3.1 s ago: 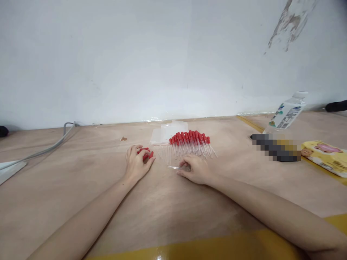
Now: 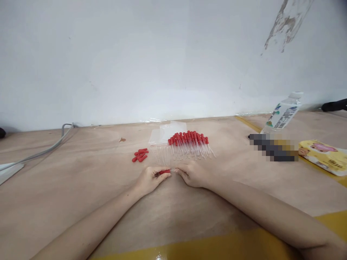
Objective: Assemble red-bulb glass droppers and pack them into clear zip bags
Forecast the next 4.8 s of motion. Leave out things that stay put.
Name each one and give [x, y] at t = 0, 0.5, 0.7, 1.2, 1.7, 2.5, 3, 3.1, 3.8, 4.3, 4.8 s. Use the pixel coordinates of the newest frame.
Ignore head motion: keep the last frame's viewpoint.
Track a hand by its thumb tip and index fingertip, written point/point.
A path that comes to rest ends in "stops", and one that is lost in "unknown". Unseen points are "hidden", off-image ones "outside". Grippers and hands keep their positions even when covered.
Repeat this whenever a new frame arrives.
red rubber bulb: [165, 172] [174, 143] [174, 141] hidden hidden hidden hidden hidden hidden hidden hidden
glass dropper tube: [177, 170] [181, 153] [177, 149] hidden hidden hidden hidden hidden hidden hidden hidden
red rubber bulb: hidden hidden hidden hidden [148, 153] [167, 174] [164, 165] [164, 165] [166, 172] [166, 173] [183, 138]
glass dropper tube: hidden hidden hidden hidden [168, 157] [185, 158] [179, 165] [179, 166] [178, 170] [177, 172] [189, 150]
left hand: [170, 174]/[172, 170] [151, 158]/[152, 152] [140, 153]/[141, 152] [146, 157]/[144, 149] [150, 153]/[150, 148] [165, 176]/[168, 171] [166, 166]/[166, 166] [167, 167]/[167, 166] [171, 173]/[172, 174] [171, 174]/[172, 173] [148, 155]/[147, 151]
right hand: [177, 171]/[178, 175] [179, 152]/[179, 156] [176, 144]/[178, 150] [171, 148]/[174, 150] [167, 155]/[171, 155] [187, 159]/[183, 157] [183, 167]/[181, 168] [182, 168]/[181, 168] [182, 169]/[180, 171] [178, 170]/[180, 174] [187, 144]/[189, 150]

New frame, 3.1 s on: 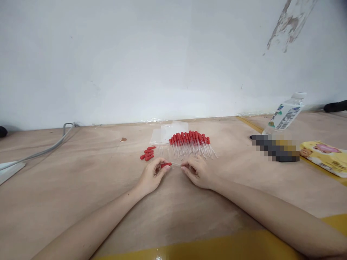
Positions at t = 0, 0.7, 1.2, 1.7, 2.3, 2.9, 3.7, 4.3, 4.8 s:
red rubber bulb: [166, 165] [167, 172] [167, 173] [185, 138] hidden hidden hidden hidden hidden
glass dropper tube: [181, 166] [179, 170] [179, 172] [190, 150] hidden hidden hidden hidden hidden
red rubber bulb: hidden hidden hidden hidden [146, 157] [153, 157] [164, 164] [166, 171] [167, 175]
glass dropper tube: hidden hidden hidden hidden [169, 154] [180, 158] [179, 167] [178, 169] [179, 174]
left hand: [168, 166]/[168, 166] [172, 173]/[173, 174] [172, 174]/[174, 173] [150, 155]/[149, 150] [150, 158]/[147, 156] [154, 158]/[153, 159] [168, 166]/[169, 164] [172, 173]/[174, 174] [173, 177]/[175, 177]
right hand: [184, 168]/[182, 169] [184, 169]/[182, 171] [180, 170]/[181, 174] [188, 144]/[190, 150] [170, 154]/[175, 157] [182, 160]/[180, 160] [180, 169]/[176, 167] [185, 170]/[181, 172] [181, 173]/[180, 177]

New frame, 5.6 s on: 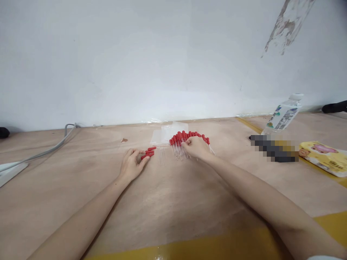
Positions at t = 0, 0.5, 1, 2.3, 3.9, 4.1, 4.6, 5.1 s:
red rubber bulb: hidden [142, 158] [147, 156] [164, 165] [173, 156] [188, 133] hidden hidden
glass dropper tube: hidden hidden [163, 158] [178, 167] [184, 163] [194, 145] hidden hidden
left hand: [148, 156]/[145, 154] [149, 157]/[145, 157] [153, 156]/[152, 154] [168, 165]/[169, 164] [162, 164]/[162, 156] [149, 156]/[143, 152] [150, 156]/[147, 155] [155, 156]/[155, 155]
right hand: [185, 144]/[186, 150] [172, 149]/[177, 152] [159, 154]/[164, 154] [181, 169]/[178, 168] [184, 161]/[184, 167] [191, 138]/[193, 145] [173, 147]/[176, 149] [165, 158]/[166, 158]

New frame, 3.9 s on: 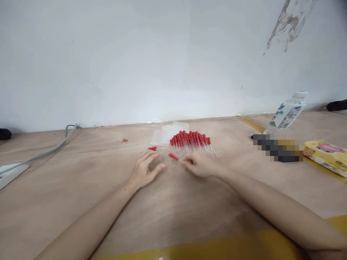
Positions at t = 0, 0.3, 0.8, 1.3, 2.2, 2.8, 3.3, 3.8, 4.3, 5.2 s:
red rubber bulb: [173, 157] [189, 133] hidden hidden hidden hidden hidden hidden hidden hidden
glass dropper tube: [184, 163] [195, 145] hidden hidden hidden hidden hidden hidden hidden hidden
red rubber bulb: hidden hidden [146, 155] [151, 157] [165, 164] [167, 169] [167, 171] [167, 170] [194, 133] hidden
glass dropper tube: hidden hidden hidden [163, 158] [180, 166] [179, 168] [179, 170] [178, 169] [200, 146] hidden
left hand: [162, 165]/[162, 156] [149, 156]/[143, 153] [150, 157]/[148, 156] [155, 157]/[155, 156] [168, 165]/[170, 165] [172, 171]/[173, 172] [173, 173]/[173, 172] [172, 173]/[173, 170] [150, 155]/[150, 149] [149, 154]/[153, 150]
right hand: [184, 162]/[185, 167] [192, 139]/[194, 145] [173, 147]/[176, 149] [166, 158]/[167, 159] [181, 170]/[177, 168] [183, 168]/[178, 169] [180, 169]/[180, 172] [177, 169]/[178, 174] [196, 139]/[199, 144] [159, 153]/[164, 154]

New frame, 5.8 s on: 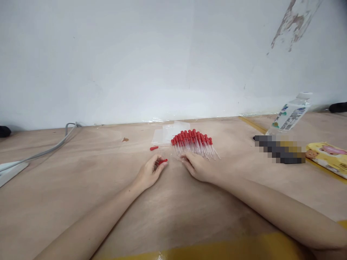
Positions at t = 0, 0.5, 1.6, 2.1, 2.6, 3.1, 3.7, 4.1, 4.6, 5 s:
red rubber bulb: [163, 161] [166, 163] [168, 172] [169, 171] [170, 138] [171, 143] stops
glass dropper tube: [181, 159] [181, 164] [180, 170] [180, 170] [176, 150] hidden hidden hidden hidden hidden
red rubber bulb: [154, 148] [154, 148] [154, 148] [154, 148] [155, 148] [154, 149] [154, 153] [164, 159] stops
glass dropper tube: [160, 155] [160, 155] [160, 155] [160, 155] [160, 155] [160, 155] [171, 162] [179, 160] stops
left hand: [166, 163]/[164, 162] [169, 165]/[170, 164] [173, 173]/[175, 174] [174, 174]/[176, 173] [152, 152]/[156, 148] [155, 153]/[156, 153] [155, 154]/[157, 152] [165, 162]/[167, 157] [167, 162]/[168, 161] [168, 162]/[168, 160]
right hand: [185, 161]/[181, 159] [185, 169]/[179, 166] [182, 169]/[183, 173] [179, 169]/[182, 175] [175, 145]/[174, 143] [164, 151]/[168, 150] [176, 164]/[176, 164] [186, 160]/[183, 160] [185, 160]/[179, 159] [184, 161]/[179, 161]

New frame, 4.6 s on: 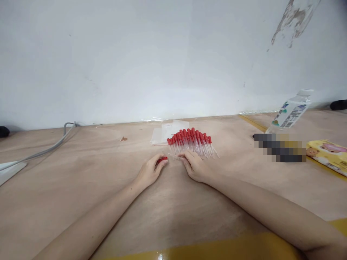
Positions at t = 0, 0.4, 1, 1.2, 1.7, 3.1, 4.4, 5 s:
red rubber bulb: [163, 159] [163, 159] [164, 164] [164, 166] [164, 164] [156, 142] [167, 140] [167, 140]
glass dropper tube: [178, 158] [177, 159] [177, 163] [177, 166] [177, 163] [166, 156] [169, 151] [169, 151]
clear zip bag: [170, 131] [170, 131] [170, 131] [170, 131] [170, 131] [170, 131] hidden [144, 167]
left hand: [166, 161]/[167, 160] [166, 161]/[167, 160] [167, 164]/[169, 165] [167, 168]/[170, 168] [168, 166]/[170, 163] [164, 142]/[156, 140] unknown
right hand: [183, 159]/[178, 158] [182, 160]/[177, 160] [179, 164]/[179, 166] [180, 165]/[179, 168] [181, 163]/[179, 163] [183, 168]/[180, 166] [186, 168]/[184, 170] [186, 169]/[181, 165]

